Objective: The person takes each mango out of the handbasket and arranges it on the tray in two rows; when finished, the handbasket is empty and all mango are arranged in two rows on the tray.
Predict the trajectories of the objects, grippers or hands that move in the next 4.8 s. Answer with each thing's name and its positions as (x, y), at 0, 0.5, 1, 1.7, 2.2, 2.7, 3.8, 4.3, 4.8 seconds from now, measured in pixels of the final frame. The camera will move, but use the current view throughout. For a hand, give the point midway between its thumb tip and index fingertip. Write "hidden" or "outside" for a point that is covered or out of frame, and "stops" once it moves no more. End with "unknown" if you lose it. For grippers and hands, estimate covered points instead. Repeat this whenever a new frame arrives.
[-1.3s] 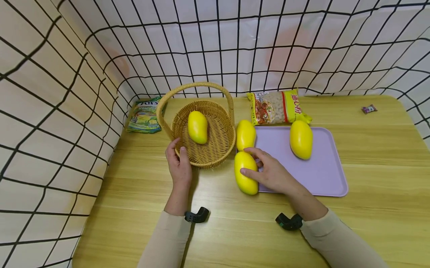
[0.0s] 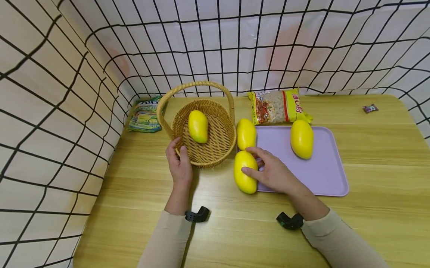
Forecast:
right hand: (247, 158) (254, 149) (238, 147) (193, 135) (196, 107) (197, 111) (196, 119) stops

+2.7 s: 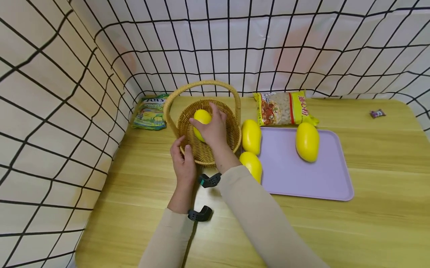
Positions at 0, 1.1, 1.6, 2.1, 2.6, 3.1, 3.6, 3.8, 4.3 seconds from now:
yellow mango: (202, 124) (201, 122) (201, 121) (200, 121) (200, 121) (202, 113) (201, 113) (204, 117) (225, 136)
right hand: (203, 111) (202, 118) (202, 118) (202, 119) (202, 118) (203, 111) (202, 112) (204, 116) (223, 134)

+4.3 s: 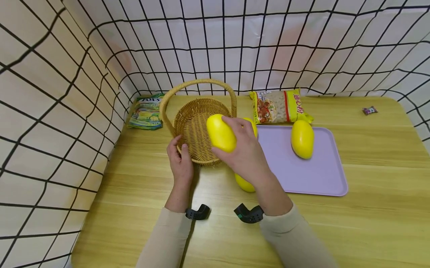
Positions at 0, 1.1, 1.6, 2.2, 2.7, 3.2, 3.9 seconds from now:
yellow mango: (221, 134) (281, 153) (293, 166) (295, 172) (296, 170) stops
right hand: (220, 133) (280, 149) (292, 162) (295, 165) (296, 163) (298, 162) (304, 162)

